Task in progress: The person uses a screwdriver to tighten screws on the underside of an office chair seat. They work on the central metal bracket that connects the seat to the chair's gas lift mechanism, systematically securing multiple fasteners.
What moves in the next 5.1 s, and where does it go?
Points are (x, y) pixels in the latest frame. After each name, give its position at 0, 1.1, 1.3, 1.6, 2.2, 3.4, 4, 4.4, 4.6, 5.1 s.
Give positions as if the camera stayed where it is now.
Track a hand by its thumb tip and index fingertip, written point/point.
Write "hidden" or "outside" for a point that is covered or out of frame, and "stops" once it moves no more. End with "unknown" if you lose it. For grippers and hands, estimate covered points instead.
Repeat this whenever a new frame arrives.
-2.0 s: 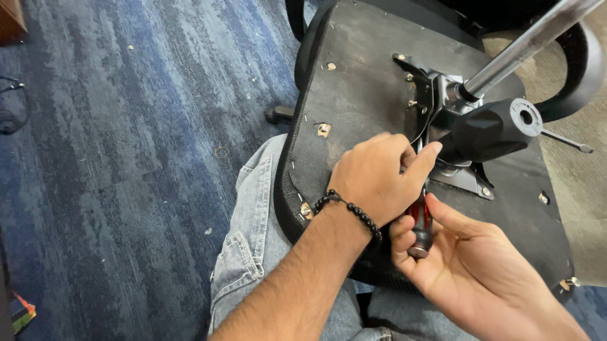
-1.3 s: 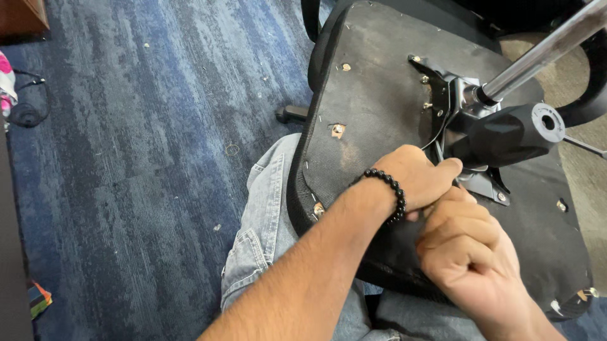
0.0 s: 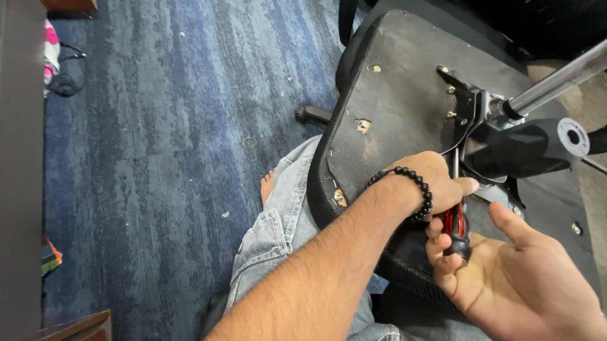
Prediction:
red and black screwdriver: (456, 208) (459, 199) (457, 211) (460, 206) (456, 196) (447, 210) (451, 189) (445, 209) stops
left hand: (476, 184)/(445, 209) (490, 174)/(450, 204) (480, 186)/(446, 204) (485, 187)/(446, 212) (480, 187)/(441, 211) (474, 189)/(436, 202) (481, 187)/(435, 203) (477, 194)/(435, 206) stops
right hand: (489, 198)/(430, 228) (471, 183)/(444, 212) (466, 208)/(434, 235) (466, 201)/(457, 227) (470, 196)/(480, 228) (458, 207)/(423, 222) (457, 185)/(466, 210) (450, 207)/(422, 224) (440, 207)/(445, 228) (445, 213)/(430, 224)

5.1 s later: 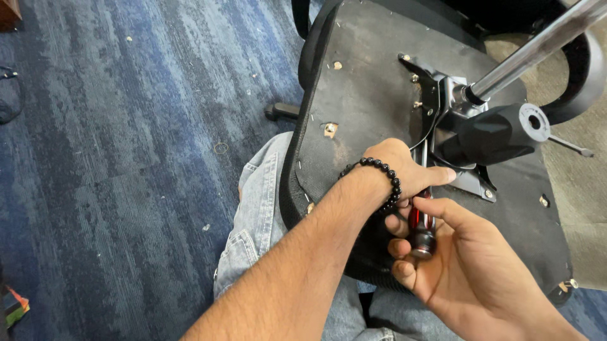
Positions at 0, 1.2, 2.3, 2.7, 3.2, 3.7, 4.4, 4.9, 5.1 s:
red and black screwdriver: (423, 199) (433, 202) (426, 205) (422, 216) (579, 113) (421, 206) (420, 211) (428, 199) (425, 203)
left hand: (453, 175)/(414, 196) (457, 180)/(418, 200) (433, 164)/(407, 190) (456, 185)/(417, 216) (428, 133)/(416, 175) (413, 122)/(409, 163) (436, 174)/(404, 191) (441, 169)/(405, 202) (454, 176)/(410, 199)
right hand: (422, 204)/(408, 217) (427, 193)/(426, 213) (429, 193)/(405, 214) (408, 237)/(404, 246) (552, 112)/(541, 92) (429, 243)/(400, 221) (430, 209)/(407, 231) (438, 189)/(407, 219) (432, 205)/(405, 224)

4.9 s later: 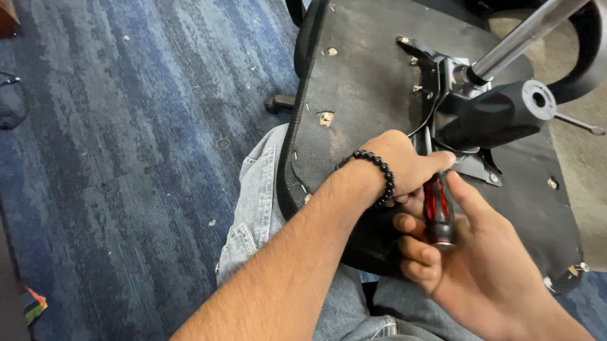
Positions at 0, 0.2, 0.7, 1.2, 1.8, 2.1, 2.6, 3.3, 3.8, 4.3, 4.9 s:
red and black screwdriver: (434, 188) (432, 192) (422, 193) (415, 191) (419, 188) (418, 190) (419, 189) (417, 194) (419, 190) (416, 192) (428, 189)
left hand: (449, 157)/(413, 191) (462, 163)/(417, 189) (454, 171)/(409, 179) (449, 150)/(412, 190) (443, 143)/(412, 184) (441, 145)/(411, 185) (441, 149)/(408, 185) (442, 153)/(411, 188) (438, 145)/(413, 184) stops
right hand: (445, 177)/(413, 209) (439, 193)/(412, 214) (409, 216)/(406, 235) (428, 207)/(402, 219) (439, 191)/(405, 201) (432, 195)/(404, 203) (429, 193)/(400, 209) (420, 210)/(405, 228) (433, 186)/(405, 206) (427, 193)/(410, 209) (448, 186)/(413, 204)

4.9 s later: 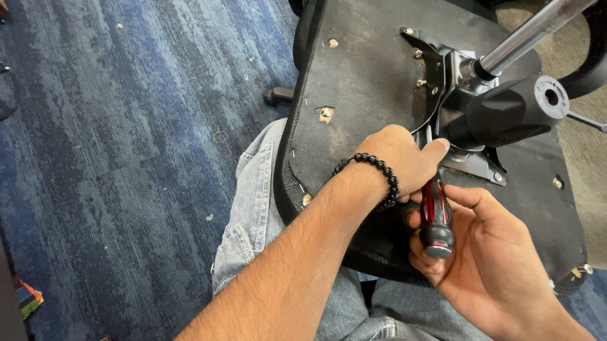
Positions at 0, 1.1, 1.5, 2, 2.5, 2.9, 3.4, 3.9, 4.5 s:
left hand: (446, 144)/(415, 189) (445, 141)/(415, 185) (446, 143)/(416, 181) (451, 147)/(418, 186) (458, 143)/(418, 185) (460, 149)/(420, 191) (463, 158)/(418, 193) (457, 152)/(414, 184) (450, 148)/(415, 186)
right hand: (454, 188)/(417, 206) (444, 184)/(412, 201) (450, 186)/(413, 197) (455, 185)/(418, 198) (462, 179)/(427, 192) (458, 174)/(442, 197) (438, 183)/(414, 207) (449, 191)/(416, 218) (441, 186)/(407, 205)

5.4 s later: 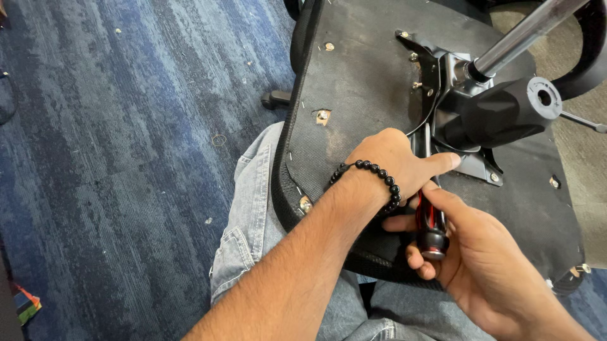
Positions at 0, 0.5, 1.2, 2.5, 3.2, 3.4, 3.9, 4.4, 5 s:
red and black screwdriver: (430, 195) (435, 191) (432, 192) (439, 188) (429, 185) (429, 187) (436, 191) (441, 189) (429, 196)
left hand: (458, 158)/(415, 190) (452, 153)/(413, 182) (448, 151)/(413, 177) (458, 147)/(413, 179) (457, 154)/(407, 172) (456, 156)/(408, 174) (444, 144)/(408, 174) (453, 145)/(417, 177) (450, 157)/(412, 166)
right hand: (436, 190)/(408, 211) (449, 182)/(413, 204) (443, 184)/(416, 205) (451, 172)/(441, 195) (435, 195)/(421, 218) (439, 199)/(421, 217) (456, 188)/(424, 209) (454, 177)/(437, 196) (444, 185)/(414, 220)

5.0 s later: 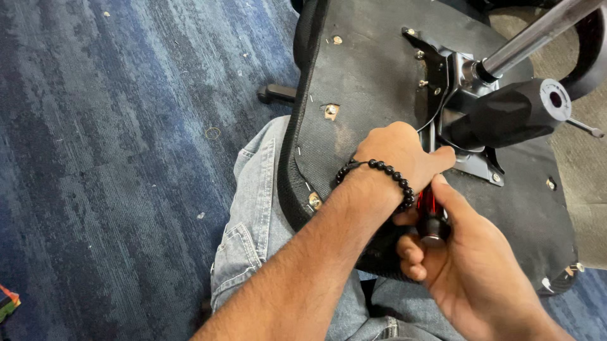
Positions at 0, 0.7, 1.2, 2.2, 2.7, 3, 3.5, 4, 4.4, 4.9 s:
red and black screwdriver: (430, 192) (436, 192) (434, 194) (451, 192) (443, 196) (433, 194) (429, 194) (433, 194) (424, 197) (421, 202)
left hand: (450, 154)/(411, 162) (455, 159)/(419, 169) (457, 154)/(417, 164) (461, 159)/(417, 190) (462, 164)/(416, 190) (464, 168)/(416, 185) (462, 166)/(414, 176) (462, 146)/(413, 180) (453, 150)/(415, 185) (448, 148)/(410, 163)
right hand: (445, 181)/(414, 215) (449, 179)/(422, 212) (449, 182)/(421, 214) (471, 192)/(431, 211) (466, 199)/(422, 207) (444, 194)/(404, 213) (447, 192)/(428, 228) (456, 190)/(418, 200) (441, 190)/(414, 215) (436, 196)/(411, 223)

